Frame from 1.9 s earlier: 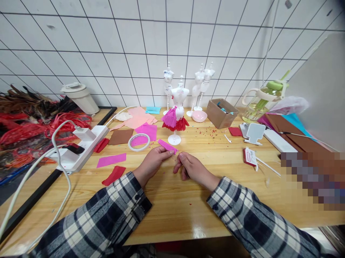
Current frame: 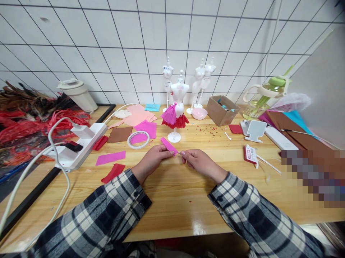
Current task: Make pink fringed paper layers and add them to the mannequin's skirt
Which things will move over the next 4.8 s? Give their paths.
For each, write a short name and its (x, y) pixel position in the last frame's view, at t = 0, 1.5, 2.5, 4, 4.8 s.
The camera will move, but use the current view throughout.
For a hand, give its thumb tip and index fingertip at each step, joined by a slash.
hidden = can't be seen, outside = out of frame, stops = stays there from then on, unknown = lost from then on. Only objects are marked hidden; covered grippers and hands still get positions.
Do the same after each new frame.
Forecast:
pink crepe paper piece: (169, 145) (168, 145) (168, 145) (178, 150) (176, 149)
black thread snips: (181, 154) (179, 152) (187, 146) (205, 148) (205, 148)
left hand: (176, 153)/(177, 153) (176, 151)/(176, 151) (176, 151)/(176, 150) (164, 143)/(158, 128) (173, 147)/(172, 144)
right hand: (180, 152)/(184, 164) (179, 151)/(181, 161) (186, 149)/(187, 150) (183, 151)/(179, 151) (186, 147)/(180, 145)

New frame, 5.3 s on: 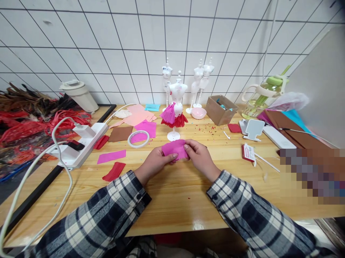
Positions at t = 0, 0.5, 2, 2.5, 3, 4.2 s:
pink crepe paper piece: (175, 149) (166, 144) (164, 143) (165, 143) hidden (166, 143)
black thread snips: (203, 147) (203, 147) (176, 155) stops
left hand: (179, 154)/(177, 154) (172, 146)/(171, 146) stops
right hand: (184, 145)/(180, 144) (179, 149)/(178, 149) (175, 153)/(175, 161) stops

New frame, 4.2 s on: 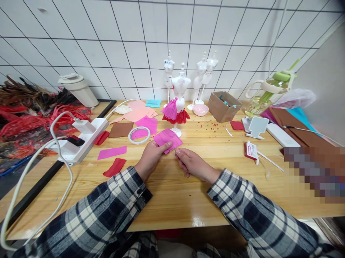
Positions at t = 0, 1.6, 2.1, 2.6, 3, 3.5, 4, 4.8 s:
pink crepe paper piece: (168, 140) hidden (167, 140) (167, 139) (167, 139) (167, 139) (168, 139) (150, 131)
black thread snips: (177, 153) (177, 153) (177, 153) (177, 153) (177, 153) (177, 154) (177, 154) (200, 140)
right hand: (174, 150)/(177, 159) (174, 151)/(178, 160) (174, 151)/(177, 160) (175, 151)/(177, 160) (175, 151)/(177, 159) (174, 150)/(176, 159) (174, 151)/(178, 160) (198, 140)/(201, 141)

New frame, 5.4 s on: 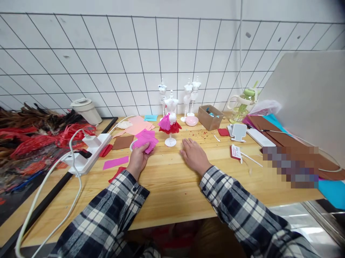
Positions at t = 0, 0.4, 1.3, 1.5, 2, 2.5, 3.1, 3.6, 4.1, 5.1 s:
pink crepe paper piece: (146, 141) (164, 151) (174, 172) (180, 163) (173, 155) (173, 155) (172, 156) (172, 157) (173, 159) (174, 162)
left hand: (150, 143)/(147, 141) (169, 154)/(168, 150) (169, 165)/(171, 159) (176, 177)/(178, 169) (172, 168)/(174, 164) (172, 163)/(173, 166) (171, 162)/(172, 163) stops
right hand: (178, 152)/(178, 143) (172, 150)/(174, 147) (176, 163)/(175, 163) (181, 156)/(180, 156) (175, 164)/(174, 164) (177, 162)/(175, 162) stops

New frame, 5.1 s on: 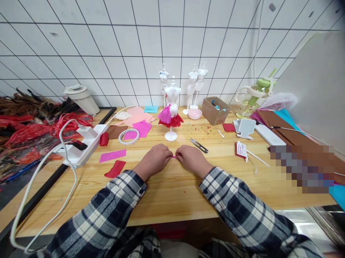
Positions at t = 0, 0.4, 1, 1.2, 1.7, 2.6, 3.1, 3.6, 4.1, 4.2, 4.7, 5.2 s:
pink crepe paper piece: (174, 157) (173, 157) (173, 145) (172, 143) (171, 148) (171, 150) (171, 152) (169, 151) (169, 151) (172, 150) (172, 161) (169, 160)
black thread snips: (199, 146) (199, 146) (199, 146) (199, 146) (199, 146) (199, 146) (203, 138) (207, 136) stops
left hand: (171, 156)/(171, 159) (171, 156)/(170, 159) (172, 147)/(171, 141) (175, 148)/(176, 144) (170, 144)/(171, 142) (168, 150)/(172, 151) (168, 151)/(171, 152) (168, 151)/(170, 152) (169, 151)/(172, 152) (171, 152)/(174, 153) (179, 163)/(179, 164) (175, 161)/(175, 163)
right hand: (178, 156)/(177, 157) (176, 157)/(177, 157) (176, 147)/(175, 147) (175, 144)/(174, 145) (173, 147)/(172, 144) (174, 148)/(174, 147) (205, 141)/(206, 140) (204, 148)/(205, 150) (206, 154)/(205, 156) (199, 153)/(199, 155) (186, 155)/(185, 156) (207, 152)/(207, 154)

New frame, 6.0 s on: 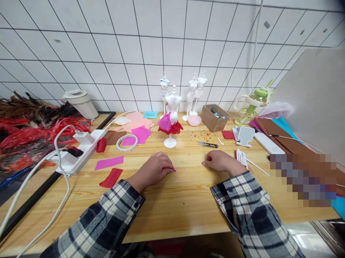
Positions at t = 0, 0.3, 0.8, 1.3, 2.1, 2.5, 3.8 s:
right hand: (203, 164)/(208, 166) (204, 161)/(206, 159) (201, 159)/(205, 159) (204, 148)/(202, 148) (204, 157)/(201, 157) (203, 159)/(203, 157) (206, 155)/(205, 154)

